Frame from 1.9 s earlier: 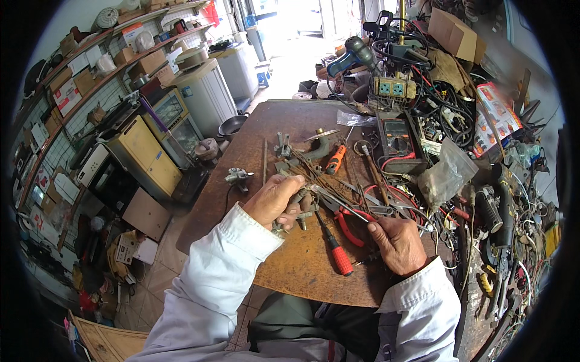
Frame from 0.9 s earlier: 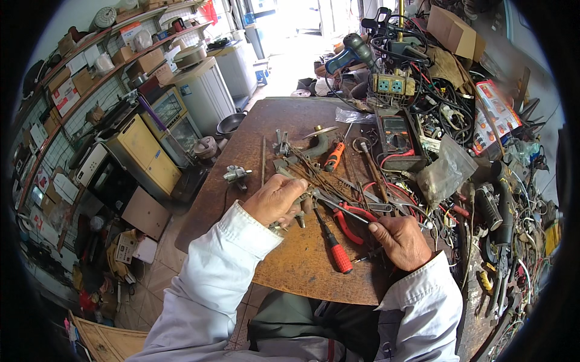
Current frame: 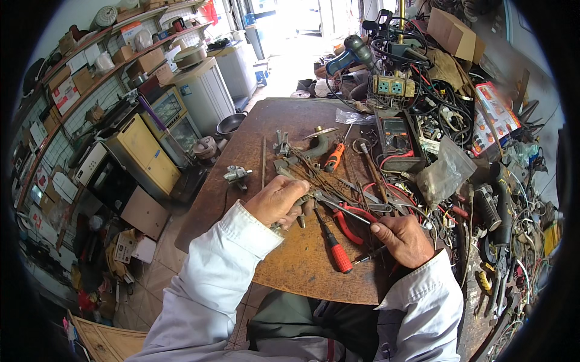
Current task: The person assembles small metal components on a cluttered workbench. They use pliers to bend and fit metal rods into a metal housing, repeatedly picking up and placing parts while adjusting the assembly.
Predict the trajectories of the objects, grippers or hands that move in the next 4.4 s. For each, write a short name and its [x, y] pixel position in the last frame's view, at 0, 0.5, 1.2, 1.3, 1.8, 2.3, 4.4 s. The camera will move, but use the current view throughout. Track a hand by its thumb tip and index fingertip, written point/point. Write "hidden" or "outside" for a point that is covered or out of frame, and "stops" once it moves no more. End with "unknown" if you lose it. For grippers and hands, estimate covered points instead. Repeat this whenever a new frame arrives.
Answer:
small metal valve housing: [295, 207] [296, 208] [299, 205] [302, 204] [307, 200] [305, 201] [301, 204]
left hand: [307, 182]/[305, 209] [310, 185]/[306, 212] [307, 178]/[308, 207] [307, 177]/[308, 207] [306, 178]/[308, 206] [304, 174]/[304, 202] [303, 173]/[318, 187]
right hand: [373, 226]/[381, 235] [373, 227]/[383, 237] [374, 225]/[382, 234] [373, 225]/[381, 235] [372, 227]/[375, 237] [371, 229]/[380, 232] [362, 234]/[367, 232]

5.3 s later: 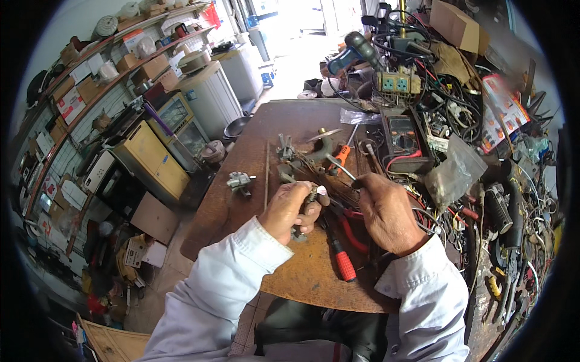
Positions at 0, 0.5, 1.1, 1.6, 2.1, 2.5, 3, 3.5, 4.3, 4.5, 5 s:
black-handled screwdriver: [355, 179] [348, 204] [343, 208] [336, 205] [342, 193] [342, 201] [343, 205] [340, 205] [334, 209] [331, 207] [327, 204]
left hand: [308, 183]/[322, 201] [310, 185]/[326, 205] [312, 188]/[327, 210] [308, 186]/[321, 201] [308, 184]/[329, 195] [306, 182]/[326, 193] [312, 184]/[329, 197] [311, 186]/[328, 197] [309, 188]/[327, 206] [301, 190]/[323, 200] [298, 189]/[318, 197]
right hand: [360, 191]/[360, 187] [351, 210]/[353, 208] [347, 214]/[352, 212] [341, 214]/[340, 207] [345, 205]/[343, 194] [343, 209]/[346, 205] [347, 212]/[350, 211] [344, 213]/[347, 212] [340, 221]/[338, 216] [338, 218]/[340, 217] [333, 217]/[334, 215]

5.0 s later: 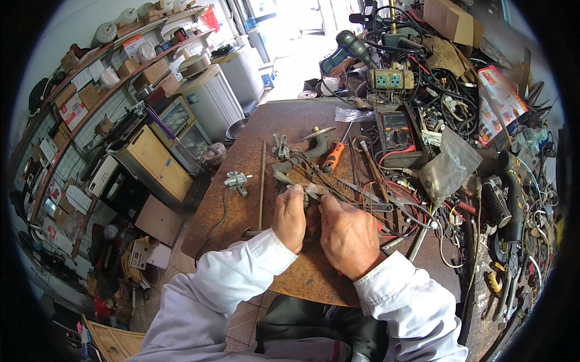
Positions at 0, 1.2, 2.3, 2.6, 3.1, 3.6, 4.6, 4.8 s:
small metal valve housing: [306, 203] [303, 199] [302, 198] [304, 198] [310, 197] [324, 201] [321, 204] [326, 203]
black-handled screwdriver: [321, 200] [316, 196] [315, 196] [316, 195] [330, 191] [410, 221] [398, 208] [398, 208]
left hand: [294, 186]/[313, 194] [292, 184]/[314, 186] [292, 183]/[313, 187] [295, 184]/[317, 187] [299, 184]/[320, 188] [316, 190]/[329, 210] [324, 196]/[323, 221] [328, 196]/[318, 227]
right hand: [327, 213]/[328, 211] [321, 217]/[324, 199] [322, 212]/[329, 195] [326, 212]/[330, 195] [332, 203]/[336, 199] [340, 197]/[335, 185] [418, 150]/[422, 144] [469, 133]/[471, 131]

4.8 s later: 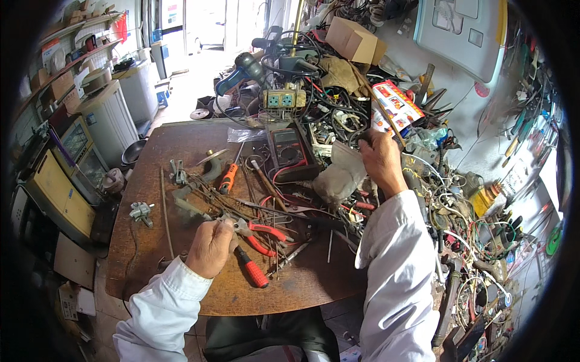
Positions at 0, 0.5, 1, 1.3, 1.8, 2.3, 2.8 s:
left hand: [230, 217]/[227, 247] [226, 217]/[239, 238] [232, 218]/[236, 239] [223, 206]/[245, 223] [236, 218]/[249, 214] [254, 237]/[243, 209] [237, 217]/[246, 213]
right hand: [359, 143]/[362, 140] [356, 143]/[358, 142] [354, 153]/[353, 149] [349, 155]/[347, 152] stops

